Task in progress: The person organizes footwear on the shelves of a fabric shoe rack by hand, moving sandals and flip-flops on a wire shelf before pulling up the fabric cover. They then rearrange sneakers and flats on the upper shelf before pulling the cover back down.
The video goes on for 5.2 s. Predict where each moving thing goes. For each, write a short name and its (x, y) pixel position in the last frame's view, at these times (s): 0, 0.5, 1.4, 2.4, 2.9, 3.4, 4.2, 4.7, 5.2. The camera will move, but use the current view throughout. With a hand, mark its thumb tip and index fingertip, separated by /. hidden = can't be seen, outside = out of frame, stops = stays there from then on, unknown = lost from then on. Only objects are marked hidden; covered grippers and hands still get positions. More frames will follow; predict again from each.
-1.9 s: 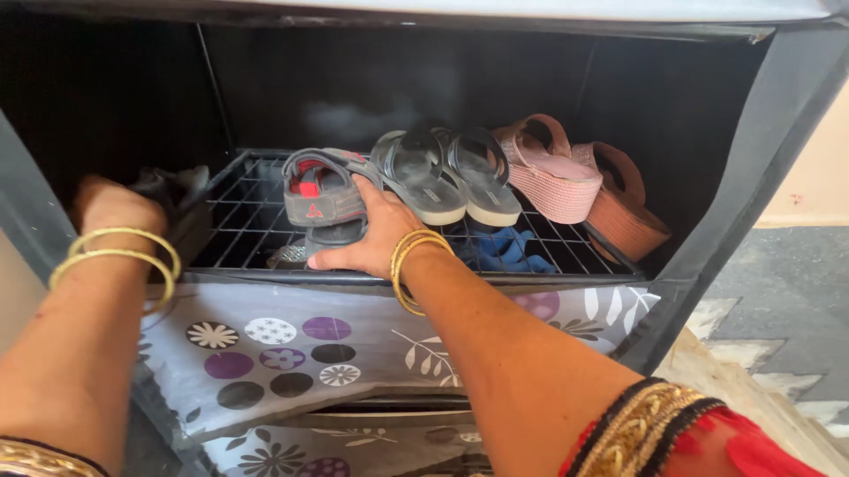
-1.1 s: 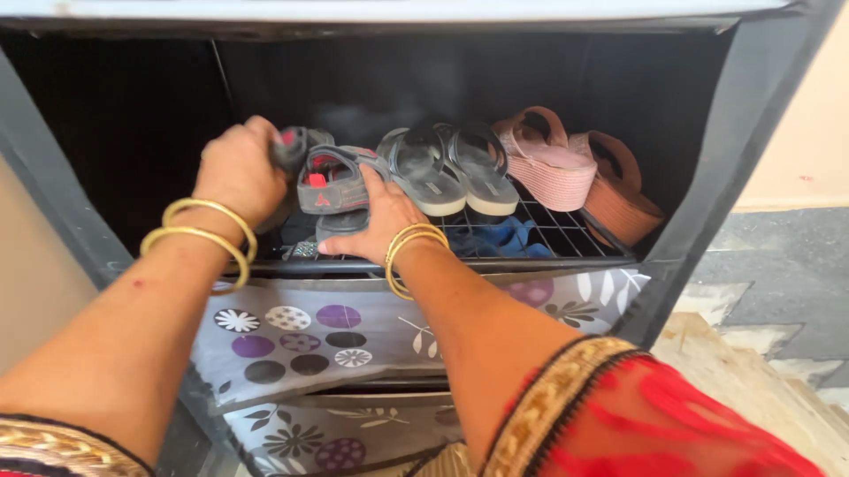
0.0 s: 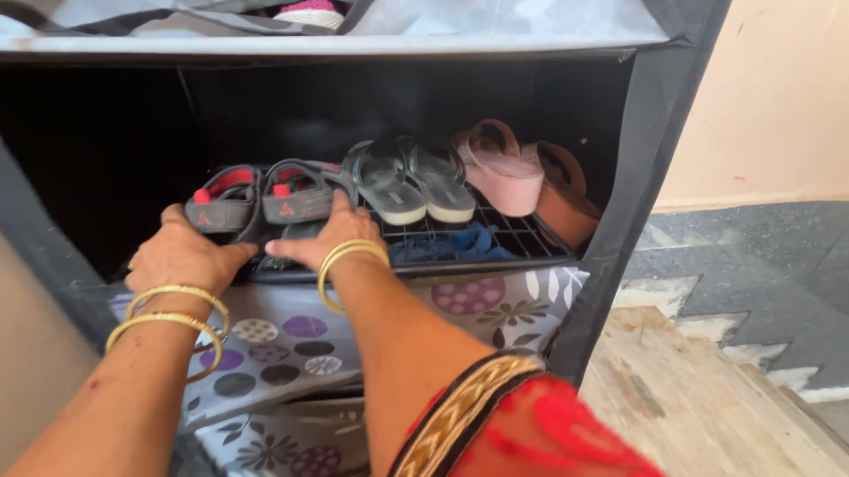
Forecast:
grey sandal with red tab: (225, 205) (238, 196) (217, 199) (219, 200) (217, 196) (218, 198) (140, 199) (122, 194) (122, 192)
grey sandal with red tab: (302, 201) (301, 191) (278, 202) (281, 203) (276, 201) (278, 196) (203, 206) (201, 210) (199, 212)
left hand: (257, 255)/(181, 227) (276, 238)/(194, 187) (244, 249)/(169, 188) (251, 238)/(161, 194) (244, 260)/(186, 191) (243, 250)/(186, 203) (139, 252)/(111, 207) (181, 260)/(52, 191) (167, 257)/(67, 187)
right hand: (271, 255)/(348, 189) (279, 233)/(343, 186) (266, 243)/(317, 182) (247, 269)/(321, 184) (247, 272)/(312, 179) (256, 257)/(277, 192) (187, 278)/(194, 207) (187, 274)/(244, 224) (199, 277)/(239, 213)

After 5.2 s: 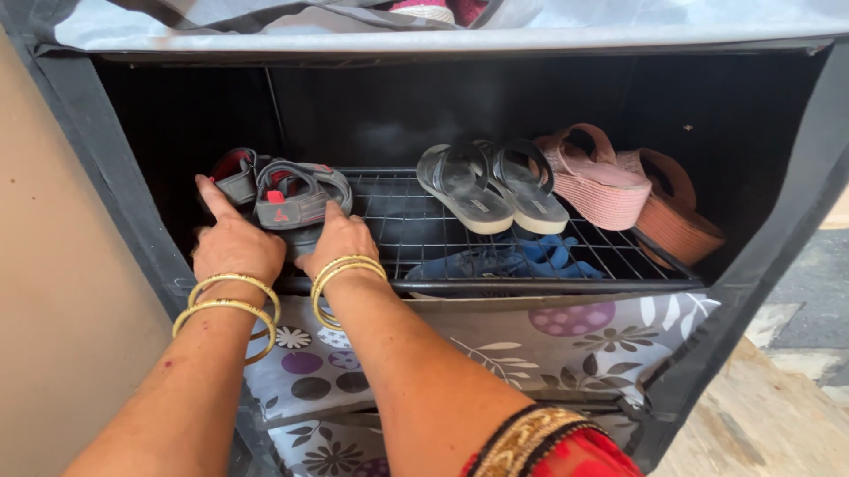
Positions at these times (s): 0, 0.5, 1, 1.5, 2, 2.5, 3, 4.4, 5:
grey sandal with red tab: (233, 179) (205, 187) (206, 191) (272, 142) (385, 181) (390, 189) (302, 184) (292, 190) (293, 184)
grey sandal with red tab: (300, 201) (291, 201) (295, 199) (339, 184) (426, 184) (434, 184) (375, 183) (340, 193) (343, 190)
left hand: (270, 245)/(186, 173) (244, 237)/(213, 175) (237, 225)/(220, 213) (271, 186)/(261, 164) (363, 229)/(358, 196) (389, 243)/(365, 215) (301, 224)/(281, 211) (289, 246)/(245, 192) (301, 255)/(235, 190)
right hand: (298, 266)/(335, 203) (286, 266)/(329, 169) (287, 253)/(310, 179) (316, 232)/(340, 195) (431, 229)/(436, 178) (431, 254)/(431, 185) (379, 212)/(397, 159) (330, 239)/(370, 199) (347, 243)/(366, 204)

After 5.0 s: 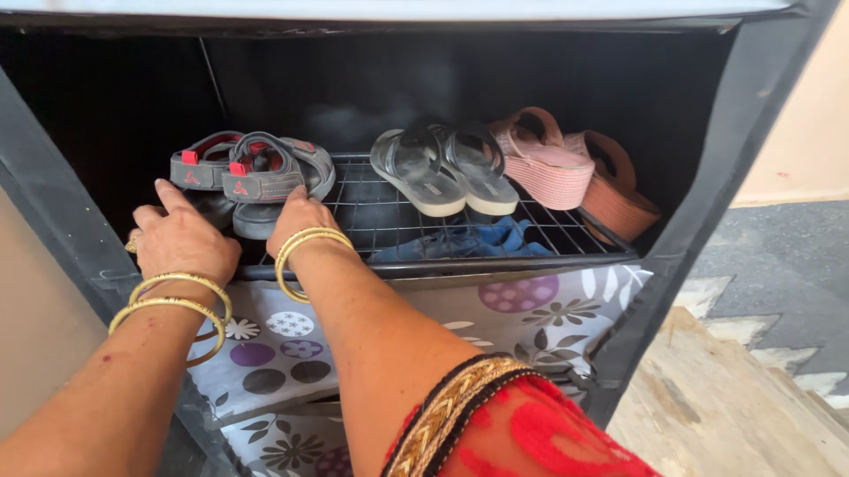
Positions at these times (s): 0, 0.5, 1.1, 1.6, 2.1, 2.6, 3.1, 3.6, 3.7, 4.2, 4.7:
grey sandal with red tab: (210, 172) (292, 167) stops
black flip-flop with pale sole: (417, 171) (417, 171) (405, 165) (408, 167) (413, 164) (411, 163) (406, 167) (420, 194) (406, 193) (406, 157) (407, 171)
black flip-flop with pale sole: (478, 170) (478, 170) (472, 164) (473, 163) (478, 159) (472, 155) (474, 153) (424, 108) (402, 112) (350, 163) (357, 174)
left hand: (232, 249)/(152, 181) (343, 190)/(340, 146) (460, 228)/(416, 184) (473, 233)/(430, 179) (481, 245)/(447, 187) (478, 247)/(449, 189) (477, 241)/(442, 202) (490, 216)/(417, 128) (471, 201)/(399, 116) (405, 223)/(374, 183) (402, 230)/(374, 192)
right hand: (282, 236)/(304, 195) (395, 190)/(390, 143) (506, 241)/(524, 196) (470, 233)/(498, 182) (477, 220)/(503, 191) (477, 206)/(497, 189) (478, 191)/(497, 166) (453, 161)/(474, 130) (434, 163)/(450, 135) (433, 192)/(436, 149) (414, 231)/(447, 194)

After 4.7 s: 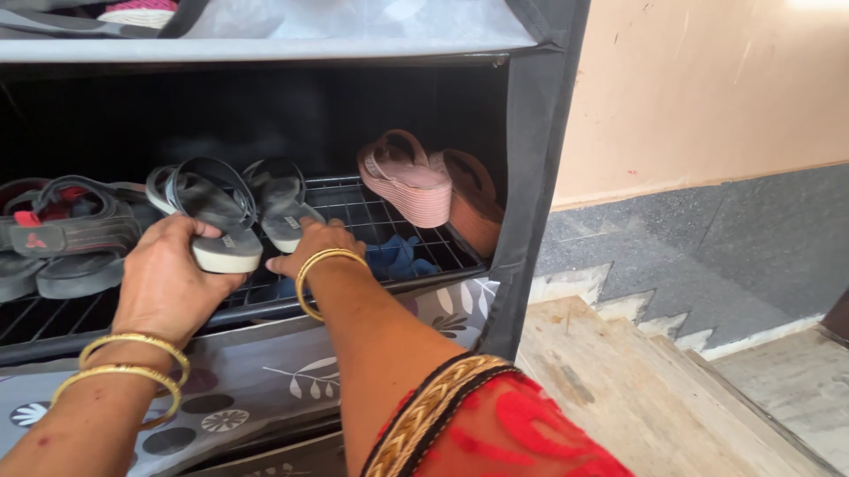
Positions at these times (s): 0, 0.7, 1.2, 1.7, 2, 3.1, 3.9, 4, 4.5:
black flip-flop with pale sole: (283, 203) (281, 200) (281, 201) (284, 201) (285, 199) (395, 158) (341, 202) (347, 203) (350, 203)
black flip-flop with pale sole: (208, 215) (210, 216) (209, 218) (213, 215) (204, 184) (307, 201) (280, 204) (287, 199) (304, 217)
pink wedge sandal: (406, 180) (406, 180) (406, 180) (406, 180) (406, 180) (406, 180) (406, 180) (406, 180) (425, 174)
left hand: (245, 270)/(209, 235) (243, 275)/(214, 237) (244, 274)/(214, 238) (245, 272)/(212, 234) (243, 233)/(201, 205) (361, 254)/(310, 201) (290, 238)/(259, 219) (308, 226)/(275, 198) (399, 248)/(338, 193)
right hand: (268, 268)/(308, 225) (284, 249)/(298, 222) (286, 244)/(298, 223) (280, 237)/(298, 224) (286, 234)/(307, 222) (429, 181)/(426, 162) (368, 219)/(365, 217) (375, 230)/(372, 221) (433, 228)/(444, 173)

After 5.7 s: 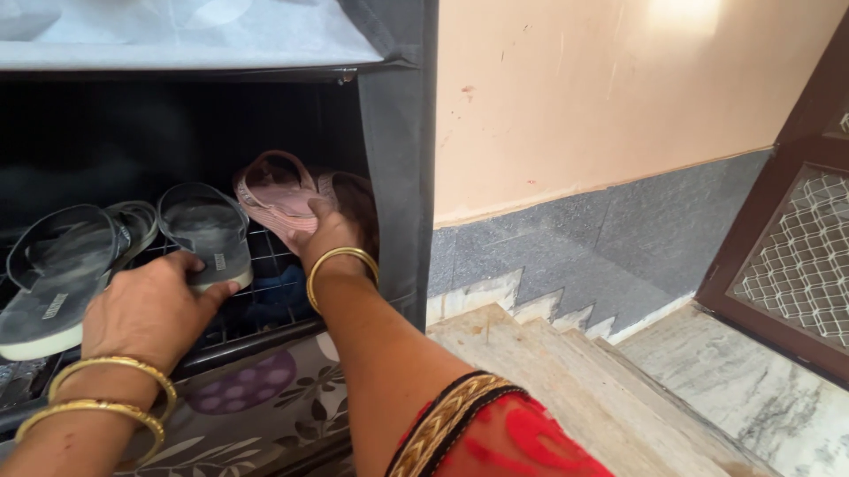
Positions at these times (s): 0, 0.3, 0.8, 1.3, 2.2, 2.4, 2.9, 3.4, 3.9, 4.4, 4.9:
black flip-flop with pale sole: (208, 236) (207, 233) (213, 235) (211, 234) (221, 232) (222, 231) (225, 232) (214, 229) stops
pink wedge sandal: (354, 205) (354, 205) (352, 198) (352, 197) (344, 171) (351, 179) (365, 197) (334, 138) (343, 137) (374, 196) (351, 201)
left hand: (238, 287)/(198, 268) (231, 282)/(196, 271) (224, 285)/(184, 264) (228, 288)/(194, 266) (231, 280)/(210, 262) (230, 279)/(209, 263) (245, 279)/(209, 255) (354, 247)/(340, 206) (271, 235)/(278, 198) (320, 281)/(303, 215) (297, 246)/(263, 216)
right hand: (293, 238)/(315, 201) (292, 225)/(310, 199) (290, 261)/(327, 208) (317, 253)/(348, 203) (284, 207)/(309, 149) (324, 215)/(307, 180) (357, 213)/(366, 182) (349, 162)/(358, 130) (360, 163)/(367, 126) (326, 223)/(356, 165) (320, 245)/(346, 215)

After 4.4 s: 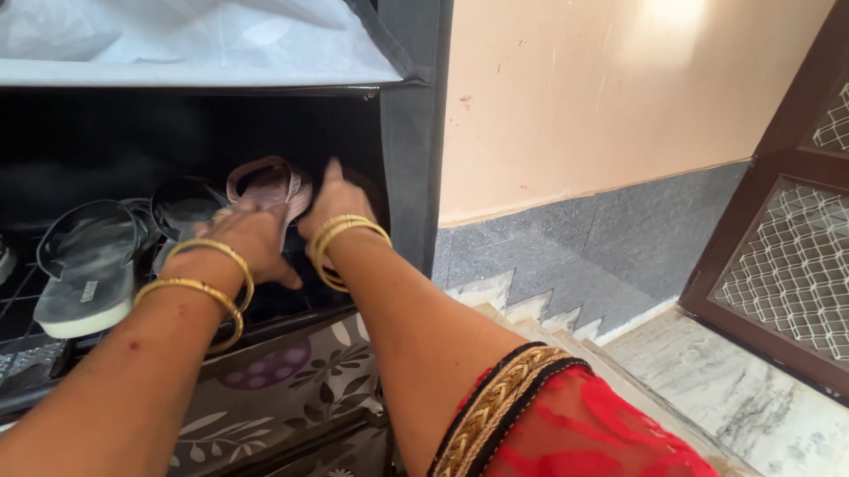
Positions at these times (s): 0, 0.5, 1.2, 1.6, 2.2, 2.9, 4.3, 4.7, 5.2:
pink wedge sandal: (268, 196) (263, 207) (275, 212) (272, 207) (273, 203) (267, 198) (278, 205) (278, 203) (285, 204)
pink wedge sandal: (356, 199) (333, 204) (331, 201) (330, 200) (331, 199) (329, 195) (332, 196) (332, 193) (339, 194)
left hand: (301, 284)/(285, 218) (278, 249)/(244, 219) (318, 254)/(258, 235) (305, 261)/(280, 241) (312, 253)/(269, 207) (287, 240)/(281, 223) (325, 245)/(282, 211) (326, 245)/(296, 204) (323, 253)/(299, 200)
right hand: (308, 226)/(339, 168) (302, 248)/(329, 218) (318, 256)/(366, 183) (330, 255)/(378, 184) (318, 250)/(370, 197) (309, 213)/(325, 192) (325, 248)/(328, 245) (330, 221)/(346, 208) (338, 226)/(362, 188)

